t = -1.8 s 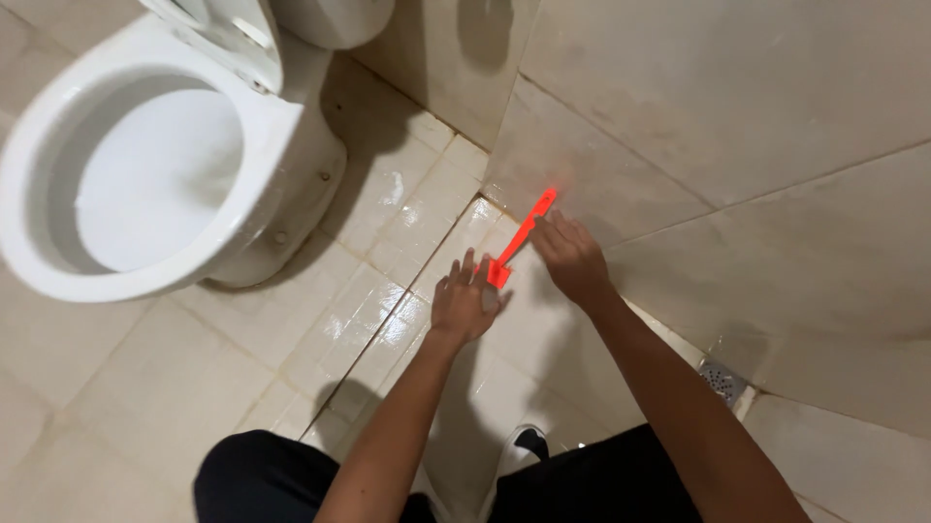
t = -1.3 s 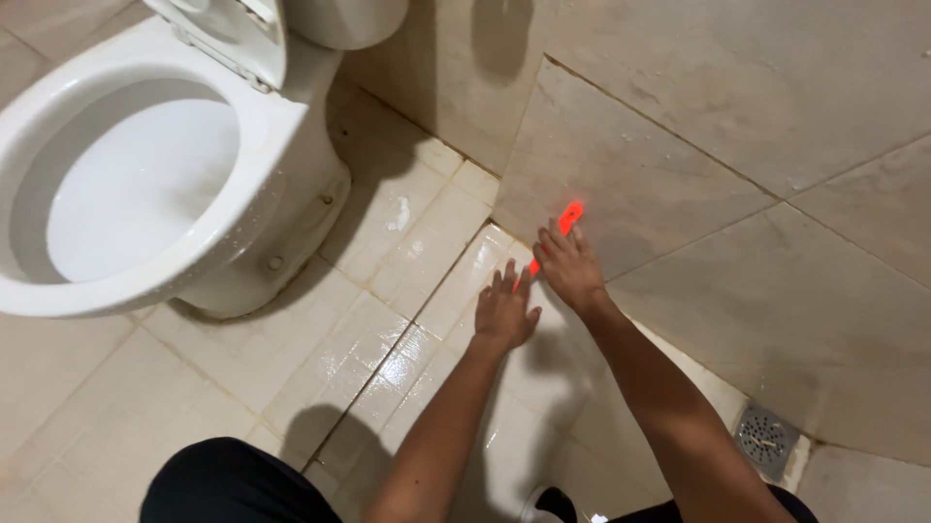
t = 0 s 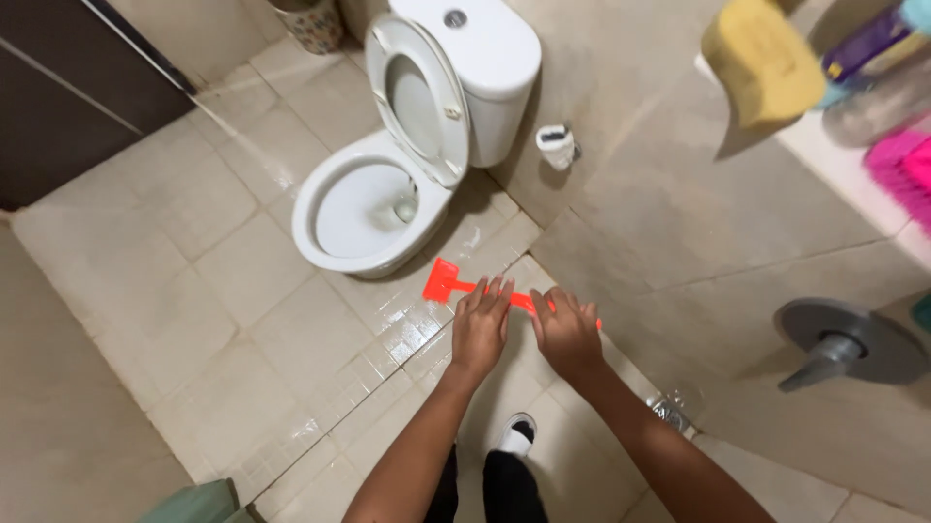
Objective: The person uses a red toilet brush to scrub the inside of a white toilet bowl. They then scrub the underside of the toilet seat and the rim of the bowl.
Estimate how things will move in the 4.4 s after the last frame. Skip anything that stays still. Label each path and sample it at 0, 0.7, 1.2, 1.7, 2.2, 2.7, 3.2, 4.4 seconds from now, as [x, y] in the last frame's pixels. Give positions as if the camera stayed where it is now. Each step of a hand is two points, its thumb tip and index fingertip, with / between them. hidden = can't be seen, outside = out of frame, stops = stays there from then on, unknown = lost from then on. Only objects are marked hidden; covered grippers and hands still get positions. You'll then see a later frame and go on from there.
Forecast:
red toilet brush: [512, 299] [496, 304] [499, 304] [468, 280] [442, 270] [435, 242] [439, 232] [442, 231]
left hand: [507, 310]/[509, 281] [506, 343]/[507, 310] [508, 346]/[507, 306] [472, 322]/[473, 281] [436, 312]/[440, 270] [424, 286]/[431, 249] [422, 260]/[433, 230] [423, 244]/[436, 221]
right hand: [533, 319]/[534, 294] [540, 345]/[532, 329] [540, 338]/[532, 324] [496, 312]/[493, 297] [452, 297]/[454, 283] [437, 267]/[446, 249] [436, 245]/[444, 231] [434, 236]/[444, 226]

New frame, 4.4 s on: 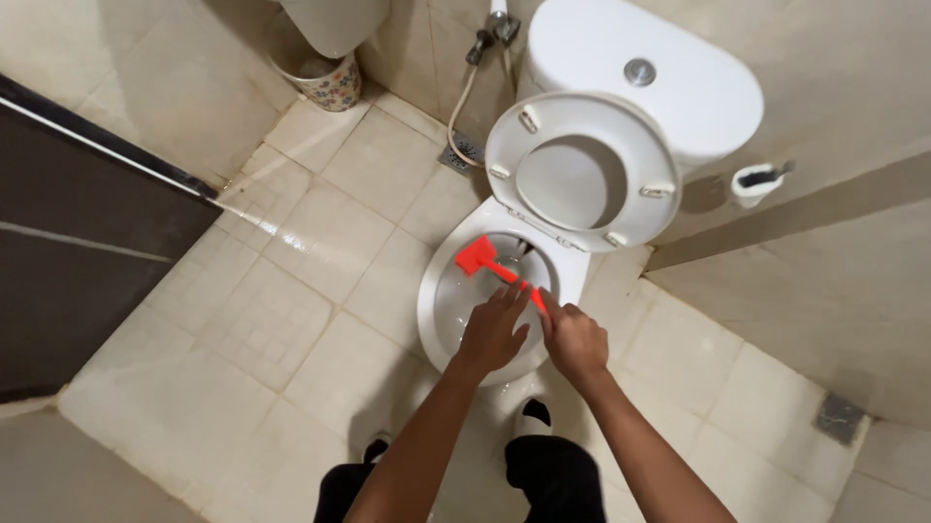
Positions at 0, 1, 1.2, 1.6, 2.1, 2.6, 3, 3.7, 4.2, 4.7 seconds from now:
red toilet brush: [516, 282] [502, 268] [503, 279] [495, 303] [519, 272] [508, 283] [503, 276] [503, 275] [520, 261] [498, 285]
left hand: [526, 329]/[528, 288] [507, 282]/[506, 259] [508, 297]/[507, 271] [492, 320]/[495, 293] [511, 291]/[522, 260] [504, 304]/[507, 273] [499, 297]/[503, 263] [500, 292]/[504, 262] [519, 270]/[526, 249] [497, 300]/[499, 276]
right hand: [541, 314]/[542, 289] [515, 293]/[519, 272] [517, 307]/[522, 287] [507, 329]/[513, 308] [530, 298]/[538, 279] [515, 310]/[521, 287] [509, 302]/[509, 275] [505, 301]/[509, 276] [524, 287]/[529, 262] [505, 312]/[505, 284]

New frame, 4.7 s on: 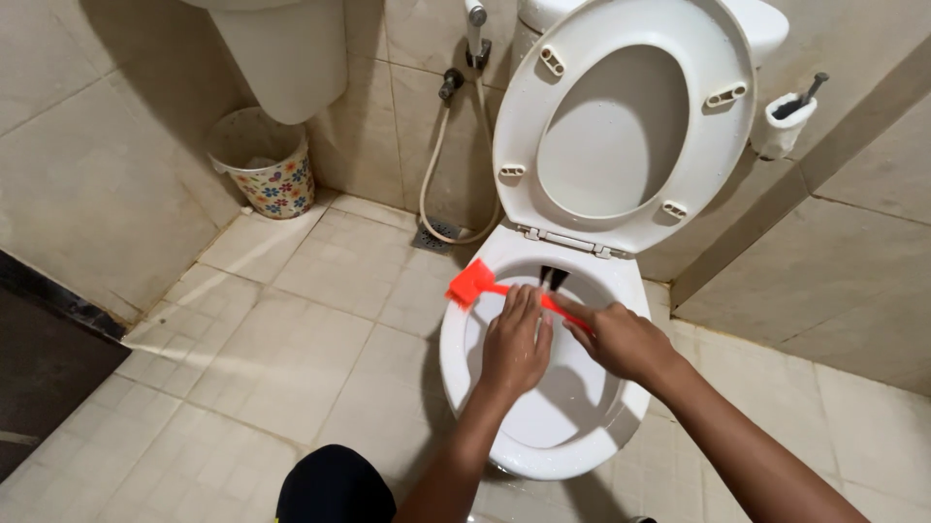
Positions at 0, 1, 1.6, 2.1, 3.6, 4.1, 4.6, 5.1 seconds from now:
red toilet brush: [541, 299] [536, 323] [536, 326] [519, 289] [533, 305] [559, 276] [604, 294] [668, 324]
left hand: [548, 320]/[538, 289] [547, 351]/[531, 314] [553, 356]/[533, 317] [542, 311]/[522, 278] [548, 326]/[527, 290] [571, 292]/[553, 261] [614, 314]/[599, 276] [677, 346]/[664, 308]
right hand: [566, 329]/[551, 295] [571, 350]/[551, 319] [572, 357]/[549, 320] [554, 319]/[537, 283] [561, 334]/[547, 298] [581, 310]/[571, 272] [624, 330]/[616, 291] [686, 369]/[684, 328]

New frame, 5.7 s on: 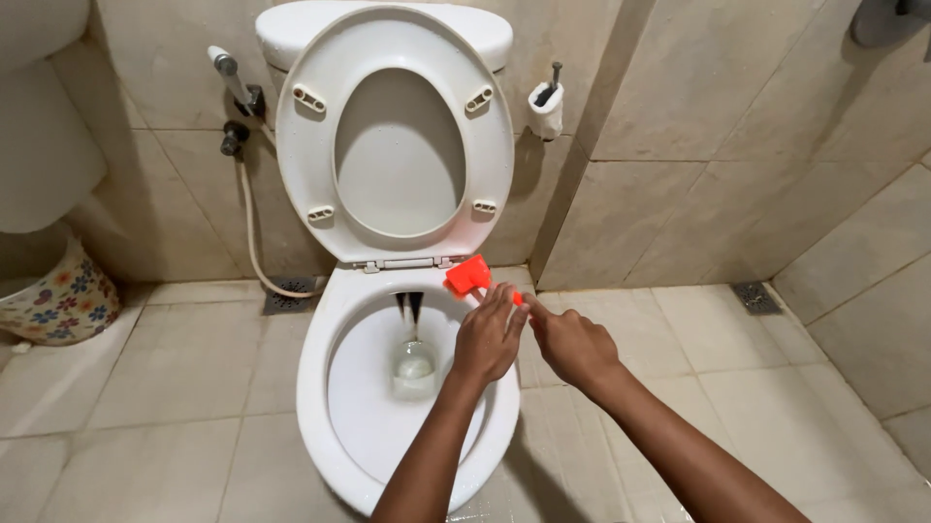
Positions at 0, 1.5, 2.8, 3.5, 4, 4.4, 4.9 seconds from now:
red toilet brush: [516, 299] [563, 340] [547, 325] [549, 327] [522, 313] [563, 341] [562, 336]
left hand: [525, 307]/[510, 286] [566, 348]/[561, 330] [547, 330]/[542, 314] [550, 329]/[545, 315] [524, 321]/[520, 304] [560, 350]/[557, 328] [563, 344]/[557, 322]
right hand: [534, 322]/[527, 295] [588, 375]/[578, 339] [567, 358]/[559, 325] [572, 356]/[561, 321] [549, 345]/[536, 314] [594, 369]/[573, 335] [585, 370]/[573, 333]

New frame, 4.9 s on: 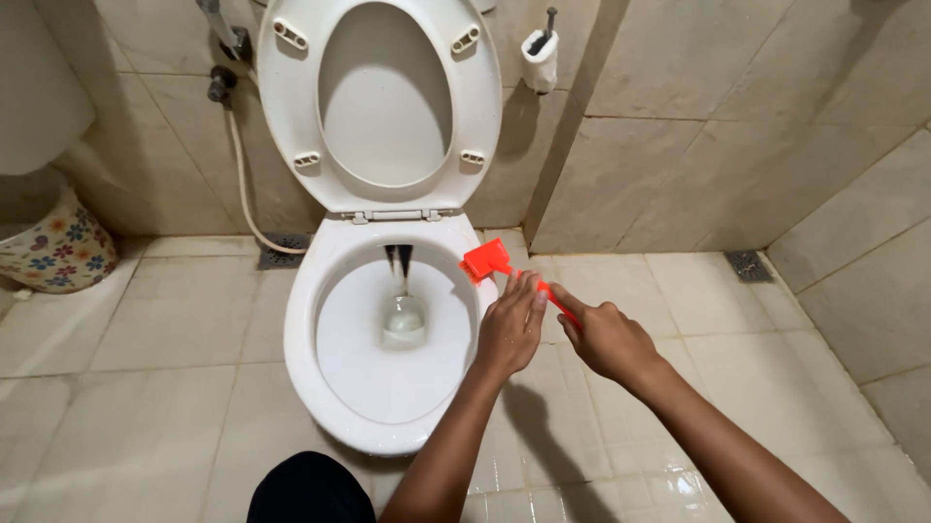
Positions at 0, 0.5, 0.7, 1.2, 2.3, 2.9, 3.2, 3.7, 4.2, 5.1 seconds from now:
red toilet brush: [541, 288] [572, 328] [559, 309] [559, 325] [506, 260] [504, 239] [517, 238] [534, 255] [577, 281] [506, 351]
left hand: [542, 294]/[538, 275] [577, 346]/[565, 315] [560, 321]/[550, 296] [562, 340]/[549, 312] [510, 260]/[506, 251] [516, 244]/[508, 236] [533, 242]/[516, 233] [553, 258]/[525, 246] [604, 293]/[571, 278] [531, 362]/[494, 352]
right hand: [562, 320]/[552, 286] [604, 358]/[588, 325] [587, 338]/[570, 304] [589, 356]/[569, 320] [531, 291]/[520, 258] [538, 274]/[523, 243] [554, 266]/[535, 236] [575, 274]/[548, 248] [619, 282]/[586, 260] [549, 339]/[500, 331]

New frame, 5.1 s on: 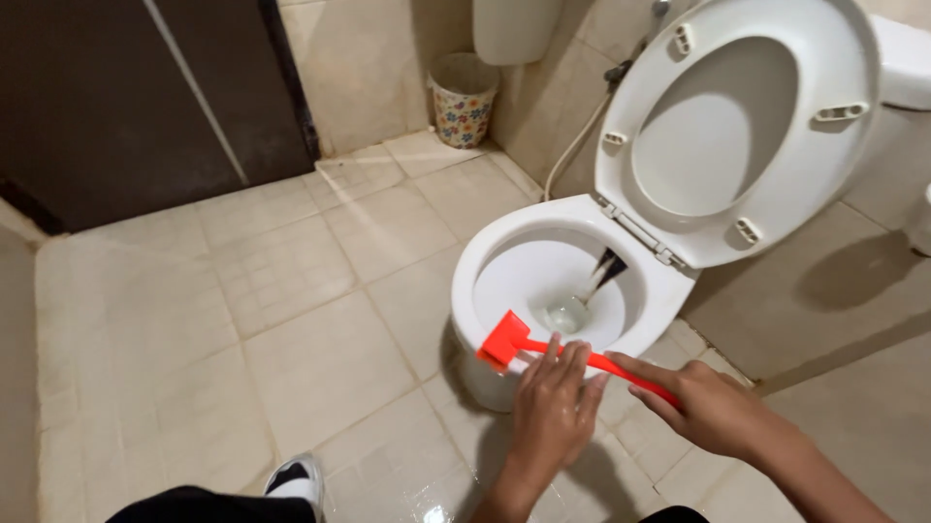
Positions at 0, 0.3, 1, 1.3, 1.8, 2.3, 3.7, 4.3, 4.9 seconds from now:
red toilet brush: [594, 360] [546, 326] [535, 289] [536, 315] [529, 274] [529, 308] [537, 296] [542, 324] [540, 327]
left hand: [600, 379]/[584, 346] [550, 332]/[541, 317] [540, 292]/[530, 279] [538, 322]/[532, 304] [533, 276]/[527, 268] [534, 317]/[524, 298] [549, 310]/[530, 283] [560, 346]/[534, 309] [551, 345]/[532, 310]
right hand: [636, 399]/[606, 350] [580, 364]/[560, 321] [562, 323]/[551, 289] [571, 351]/[554, 314] [558, 308]/[547, 273] [563, 348]/[546, 309] [571, 329]/[555, 295] [584, 361]/[564, 321] [575, 365]/[559, 326]

